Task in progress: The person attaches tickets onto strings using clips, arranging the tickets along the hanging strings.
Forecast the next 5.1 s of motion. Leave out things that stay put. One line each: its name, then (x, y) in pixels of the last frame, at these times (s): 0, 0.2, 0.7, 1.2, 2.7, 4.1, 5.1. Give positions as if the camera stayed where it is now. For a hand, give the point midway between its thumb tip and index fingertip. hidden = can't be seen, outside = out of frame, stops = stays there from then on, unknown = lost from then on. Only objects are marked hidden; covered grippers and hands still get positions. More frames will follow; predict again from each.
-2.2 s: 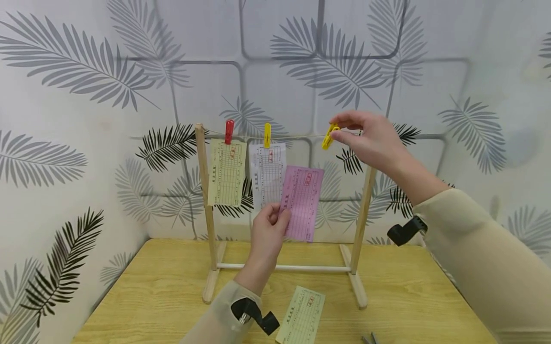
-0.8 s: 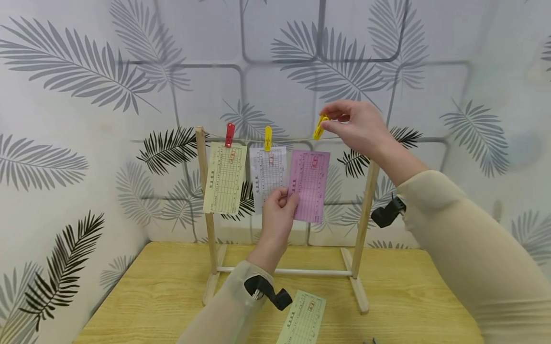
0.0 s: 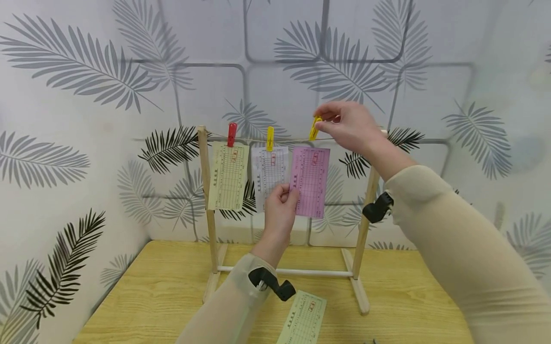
yellow plastic clip: (315, 129) (314, 130) (313, 133) (313, 136) stops
left hand: (298, 188) (298, 187) (298, 186) (299, 184) (298, 186) (296, 188) (288, 198)
right hand: (314, 125) (312, 126) (311, 128) (311, 131) (309, 134) (313, 136) (321, 138)

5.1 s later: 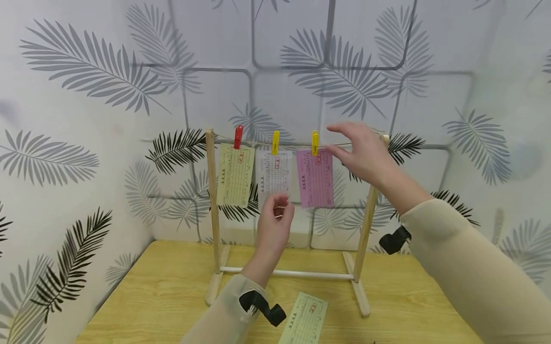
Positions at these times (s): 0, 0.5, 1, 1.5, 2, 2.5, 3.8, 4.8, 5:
left hand: (292, 199) (288, 215) (286, 230) (288, 246) (290, 262) (296, 276) (300, 300) (300, 305) (298, 305)
right hand: (325, 142) (336, 161) (340, 193) (348, 224) (358, 250) (363, 273) (372, 310) (369, 326) (371, 330)

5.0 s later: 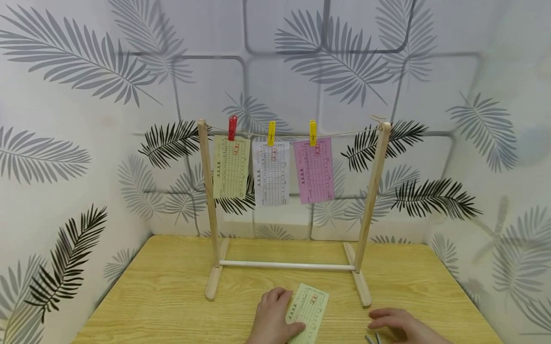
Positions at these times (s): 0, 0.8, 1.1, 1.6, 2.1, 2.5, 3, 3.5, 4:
pale yellow paper ticket: (305, 314) (304, 314) (303, 313) (302, 312) (303, 309) (304, 306) (303, 305) (303, 303) (309, 291)
gray plastic clip: (374, 339) (374, 339) (376, 340) (375, 340) (374, 338) (374, 337) (374, 336) (373, 331) (375, 316)
left hand: (299, 298) (297, 300) (295, 298) (294, 302) (293, 295) (292, 292) (291, 291) (291, 290) (296, 280)
right hand: (371, 321) (373, 324) (374, 325) (375, 322) (374, 319) (369, 313) (374, 317) (373, 316) (373, 300)

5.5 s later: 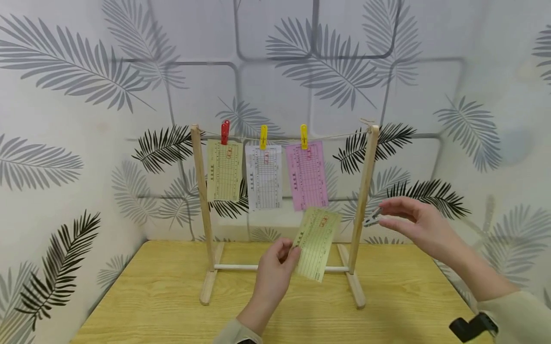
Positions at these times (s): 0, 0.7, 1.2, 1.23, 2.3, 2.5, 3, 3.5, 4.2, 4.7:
pale yellow paper ticket: (315, 244) (323, 223) (327, 211) (327, 210) (335, 188) (337, 185) (340, 181) (342, 179) stops
gray plastic clip: (374, 218) (373, 167) (368, 137) (368, 135) (353, 126) (352, 126) (350, 129) (349, 134) (348, 137) (348, 138)
left hand: (300, 242) (308, 226) (313, 216) (313, 215) (321, 195) (323, 192) (326, 189) (328, 186) stops
right hand: (373, 210) (370, 163) (363, 136) (362, 135) (349, 121) (347, 121) (343, 124) (343, 127) (342, 131) (342, 132)

